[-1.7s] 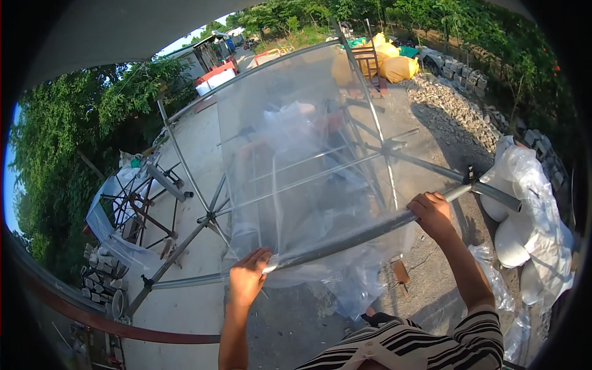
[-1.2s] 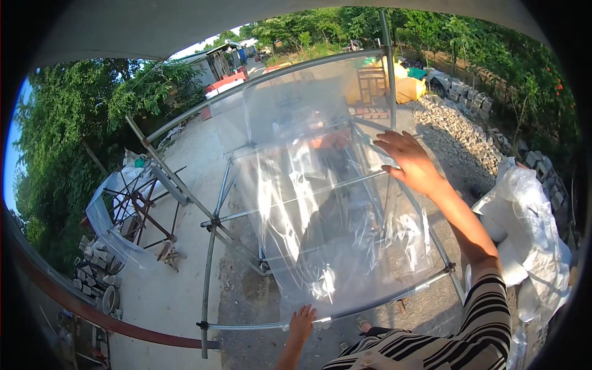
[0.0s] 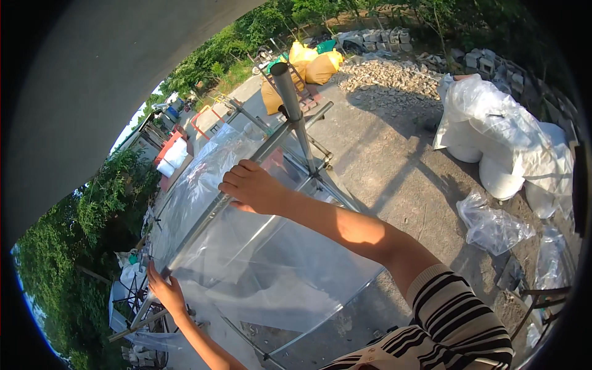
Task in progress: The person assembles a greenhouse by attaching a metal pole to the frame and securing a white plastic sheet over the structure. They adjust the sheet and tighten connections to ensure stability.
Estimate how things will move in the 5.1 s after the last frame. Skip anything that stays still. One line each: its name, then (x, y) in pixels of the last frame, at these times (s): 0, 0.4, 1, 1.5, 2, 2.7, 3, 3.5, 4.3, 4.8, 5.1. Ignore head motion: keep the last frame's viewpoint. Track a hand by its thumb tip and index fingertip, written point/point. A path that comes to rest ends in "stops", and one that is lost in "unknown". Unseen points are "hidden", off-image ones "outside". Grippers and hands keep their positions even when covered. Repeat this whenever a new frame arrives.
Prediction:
metal pipe reel frame with crank handle: (254, 236) (277, 217) (270, 223) stops
translucent white plastic sheet: (259, 240) (302, 172) (198, 259) (198, 259) (198, 259) (249, 243) (261, 236) (256, 231) (265, 256) (254, 226) (248, 202)
left hand: (170, 276)/(151, 262) (294, 125)/(284, 127) (299, 157)/(301, 167) (313, 123)/(308, 123) (292, 127)/(289, 130) (248, 156)/(249, 159) (249, 152)/(253, 152) (244, 148)/(247, 146) (248, 150)/(248, 154) (255, 146)/(257, 146) (258, 141)/(258, 143)
right hand: (236, 205)/(226, 190) (416, 216)/(408, 213) (400, 119)/(398, 120) (360, 84)/(364, 86) (275, 100)/(271, 102) (250, 127)/(249, 129) (248, 144)/(243, 148) (242, 150)/(241, 152) (228, 183)/(232, 187) (224, 156)/(224, 157) (248, 132)/(246, 134)

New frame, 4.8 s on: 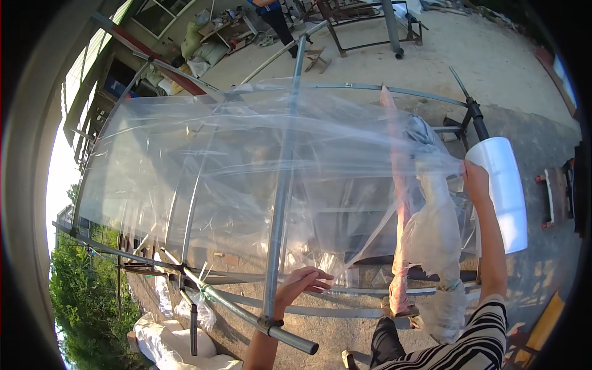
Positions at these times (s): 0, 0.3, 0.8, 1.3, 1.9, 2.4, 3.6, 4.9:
metal pipe reel frame with crank handle: (194, 194) (194, 194) (194, 194) (194, 194) (200, 209) (195, 217) (194, 174) (202, 163)
translucent white plastic sheet: (268, 171) (242, 182) (227, 154) (227, 154) (197, 135) (221, 174) (210, 178) (223, 176)
left hand: (318, 271)/(326, 275) (330, 286)/(340, 284) outside (184, 346)/(185, 342) (172, 327)/(175, 327) (144, 249)/(145, 248) (147, 152)/(144, 153) (172, 173)/(174, 170)
right hand: (463, 168)/(466, 170) (461, 284)/(464, 276) (268, 352)/(267, 349) (154, 324)/(151, 323) (88, 151)/(86, 141) (80, 196)/(72, 199) (128, 225)/(123, 225) (79, 140)/(75, 156)

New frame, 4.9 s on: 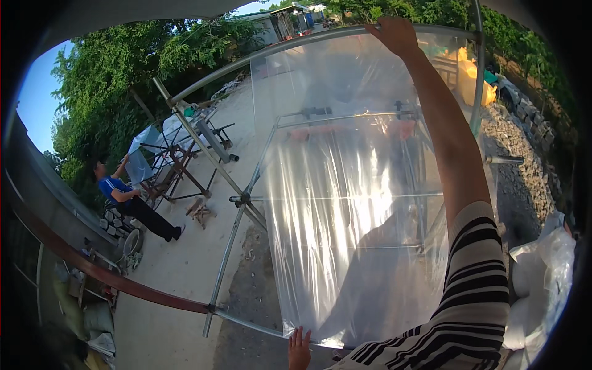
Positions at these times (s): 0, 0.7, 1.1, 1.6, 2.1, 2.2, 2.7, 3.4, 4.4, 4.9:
metal pipe reel frame with crank handle: (338, 197) (350, 202) (348, 225) (357, 205) (425, 213) (426, 216) (442, 196) (442, 157) (407, 139) (395, 133)
translucent white plastic sheet: (352, 190) (355, 195) (357, 207) (363, 196) (345, 151) (345, 151) (345, 151) (345, 151) (328, 130) (330, 132)
left hand: (309, 344)/(307, 330) (254, 155)/(235, 116) (255, 167)/(241, 144) (241, 219)/(227, 204) (504, 299)/(504, 278) (533, 267)/(532, 243) (555, 218)/(540, 202) (508, 245)/(501, 268) (505, 229)/(508, 233) (512, 233)/(515, 235)
right hand: (366, 27)/(384, 28) (385, 60)/(408, 57) (408, 141)/(433, 130) (445, 291)/(461, 279) (520, 337)/(519, 335) (525, 331)/(524, 329) (543, 253)/(540, 253) (497, 143)/(494, 143) (357, 74)/(350, 74) (351, 68)/(340, 64)

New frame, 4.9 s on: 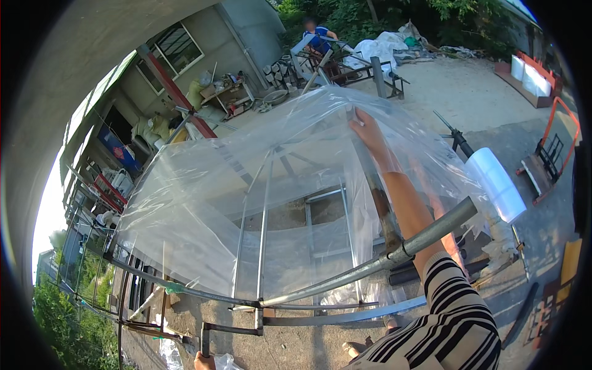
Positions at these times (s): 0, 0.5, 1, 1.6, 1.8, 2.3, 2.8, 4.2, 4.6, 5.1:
metal pipe reel frame with crank handle: (265, 217) (260, 225) (244, 235) (201, 272) (215, 270) (275, 227) (266, 235) (251, 238) (273, 235) (259, 230)
translucent white plastic sheet: (278, 162) (273, 188) (249, 193) (243, 235) (251, 239) (277, 192) (294, 181) (268, 224) (310, 238) (287, 216)
left hand: (208, 354)/(203, 354) (207, 360)/(203, 360) (212, 361)/(207, 360) (226, 360)/(224, 362) (241, 359)/(237, 360) (278, 362)/(275, 363) (308, 366)/(304, 369) (218, 368)/(214, 369) (231, 360)/(227, 359) (287, 360)/(286, 365)
right hand: (350, 121)/(350, 106) (390, 175)/(378, 163) (347, 226)/(377, 153) (90, 179)/(98, 165) (84, 226)/(81, 211) outside (399, 368)/(397, 364) (199, 359)/(205, 356) (215, 354)/(222, 352) (281, 363)/(285, 360)

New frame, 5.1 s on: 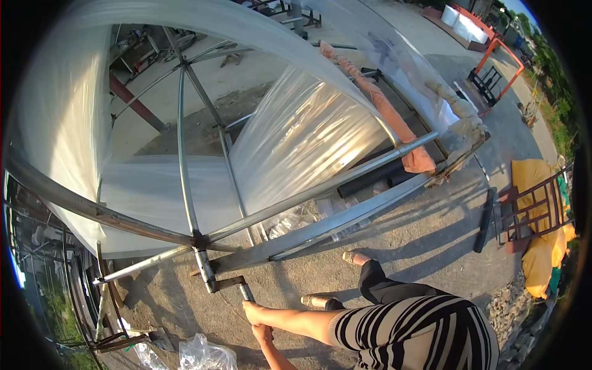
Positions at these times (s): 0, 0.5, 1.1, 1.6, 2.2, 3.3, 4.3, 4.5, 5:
metal pipe reel frame with crank handle: (182, 153) (187, 133) (181, 141) (210, 146) (187, 149) (191, 141) (125, 167) (153, 158) (192, 136)
translucent white plastic sheet: (213, 139) (228, 70) (184, 104) (231, 162) (199, 142) (194, 176) (108, 172) (136, 197) (198, 151)
left hand: (265, 314)/(267, 322) (305, 322)/(301, 326) (193, 367)/(179, 362) (219, 326)/(216, 329) (320, 313)/(315, 319) (240, 314)/(240, 318) (197, 354)/(186, 352) (195, 339)/(190, 339) (298, 304)/(290, 306)
right hand: (258, 321)/(262, 315) (283, 327)/(287, 319) (158, 362)/(160, 353) (201, 327)/(208, 323) (300, 317)/(304, 310) (224, 314)/(231, 309) (157, 343)/(158, 337) (166, 329)/(170, 324) (277, 300)/(282, 291)

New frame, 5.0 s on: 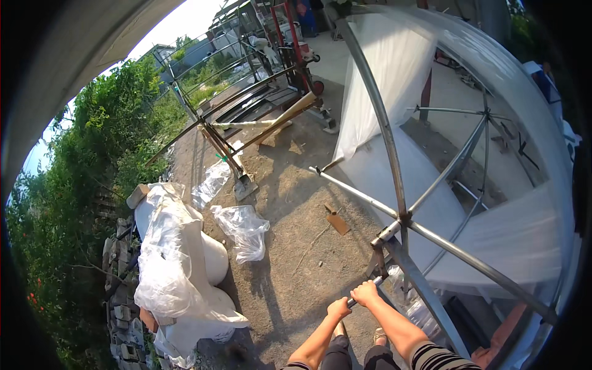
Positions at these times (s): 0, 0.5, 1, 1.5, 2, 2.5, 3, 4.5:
metal pipe reel frame with crank handle: (451, 165) (452, 154) (430, 165) (450, 162) (452, 141) (441, 170) (451, 163) (449, 162)
translucent white plastic sheet: (444, 176) (433, 183) (378, 168) (421, 174) (413, 166) (388, 164) (438, 181) (454, 172)
left hand: (350, 310)/(345, 303) (347, 311)/(342, 296) (310, 241)/(308, 238) (365, 323)/(361, 314) (325, 267)/(322, 258) (320, 262)/(317, 259) (374, 335)/(366, 326) (370, 339)/(362, 324)
right hand: (351, 292)/(358, 293) (354, 272)/(364, 272) (307, 212)/(314, 216) (365, 305)/(373, 305) (329, 235)/(337, 235) (320, 240)/(326, 244) (374, 313)/(382, 315) (373, 310)/(380, 309)

